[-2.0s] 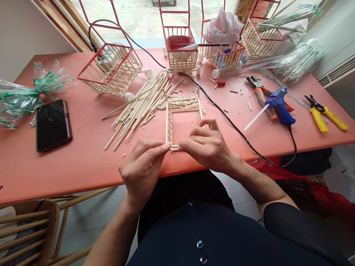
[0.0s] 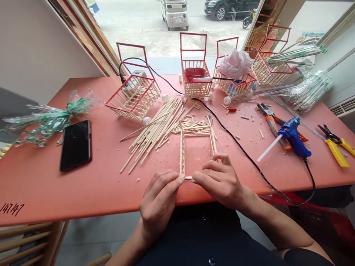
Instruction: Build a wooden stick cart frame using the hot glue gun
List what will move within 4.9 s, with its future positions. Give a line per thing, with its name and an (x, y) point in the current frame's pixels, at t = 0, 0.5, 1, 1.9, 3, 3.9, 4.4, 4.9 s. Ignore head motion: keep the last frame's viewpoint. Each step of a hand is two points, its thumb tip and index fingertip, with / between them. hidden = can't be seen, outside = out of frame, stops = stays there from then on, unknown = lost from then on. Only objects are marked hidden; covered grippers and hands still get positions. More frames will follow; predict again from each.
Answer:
wooden stick cart frame: (197, 150) (198, 151) (197, 151) (196, 153) (196, 153) (198, 154) (199, 157) (202, 156)
left hand: (177, 181)/(187, 178) (176, 182)/(186, 178) (179, 179)/(185, 178) (178, 179)/(183, 181) (179, 180)/(184, 182) (181, 181)/(186, 178) (191, 183)/(201, 178) (200, 181)/(212, 179)
right hand: (193, 177)/(194, 177) (192, 176)/(194, 178) (191, 177)/(192, 176) (189, 177)/(193, 176) (191, 176)/(193, 175) (192, 178)/(195, 173) (221, 185)/(222, 162) (286, 150)/(291, 138)

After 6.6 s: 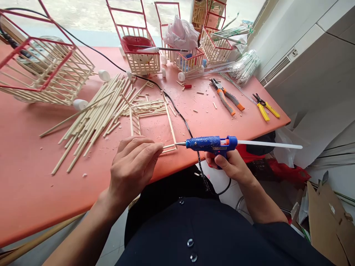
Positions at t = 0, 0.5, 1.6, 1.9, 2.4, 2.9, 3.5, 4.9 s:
right hand: (214, 156)/(208, 161) (210, 156)/(207, 161) (209, 156)/(208, 161) (209, 156)/(206, 160) (208, 159)/(208, 166) (210, 158)/(210, 163) (208, 159)/(210, 166) (206, 159)/(207, 164)

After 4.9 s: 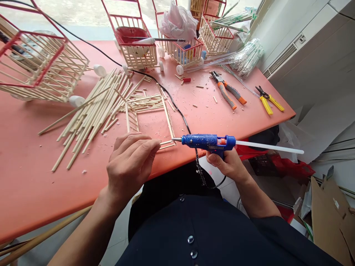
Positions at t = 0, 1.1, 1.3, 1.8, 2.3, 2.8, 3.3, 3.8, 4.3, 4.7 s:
blue hot glue gun: (211, 143) (209, 148) (210, 148) (211, 148) (211, 146) (209, 144) (209, 149) (211, 148) (215, 135) (247, 95)
right hand: (206, 155)/(207, 160) (203, 160)/(203, 161) (205, 160)/(203, 160) (207, 159)/(205, 160) (205, 159)/(204, 159) (204, 156)/(204, 157) (206, 159)/(204, 160) (204, 159)/(206, 160) (212, 143)/(213, 128) (240, 103)/(247, 96)

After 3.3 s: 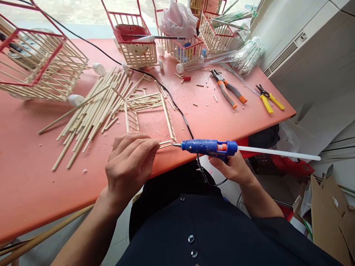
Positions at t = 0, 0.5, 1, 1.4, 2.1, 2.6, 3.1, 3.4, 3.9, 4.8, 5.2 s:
blue hot glue gun: (211, 148) (212, 146) (216, 135) (246, 94) (241, 96) stops
right hand: (207, 158)/(205, 159) (205, 158)/(206, 158) (213, 142)/(214, 126) (240, 101)/(248, 94) (216, 114)/(216, 108) (171, 141)/(176, 143) stops

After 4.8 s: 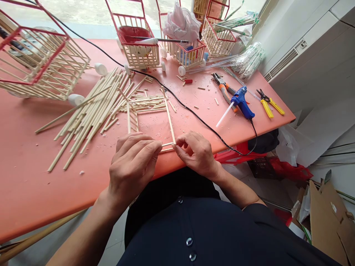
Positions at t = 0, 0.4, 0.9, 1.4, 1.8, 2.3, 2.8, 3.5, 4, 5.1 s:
wooden stick cart frame: (151, 125) (151, 124) (153, 125) (153, 125) (158, 122) (163, 121) (166, 119) (168, 119) (168, 120) (163, 121)
left hand: (158, 148)/(165, 148) (158, 148)/(166, 148) (135, 147)/(147, 136) (132, 158)/(128, 144) (152, 156)/(157, 148) (165, 153)/(174, 144) (189, 134)/(186, 130) (188, 131)/(186, 137) (189, 131)/(187, 137) (136, 117)/(134, 106)
right hand: (173, 144)/(177, 148) (173, 145)/(177, 148) (174, 144)/(178, 149) (176, 143)/(179, 147) (186, 131)/(188, 133) (193, 122)/(194, 127) stops

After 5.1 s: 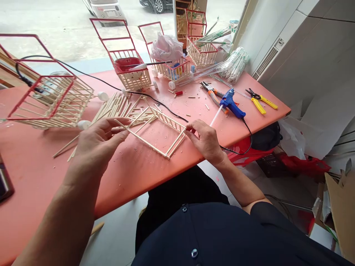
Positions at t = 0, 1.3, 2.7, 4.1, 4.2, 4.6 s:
wooden stick cart frame: (156, 132) (154, 147) (153, 149) (154, 152) stops
left hand: (132, 132)/(129, 122) (99, 169)/(107, 161) (123, 139)/(126, 145) (164, 123)/(168, 128) stops
right hand: (184, 130)/(185, 132) (177, 126)/(174, 126) (181, 146)/(172, 130) (171, 130)/(171, 140) stops

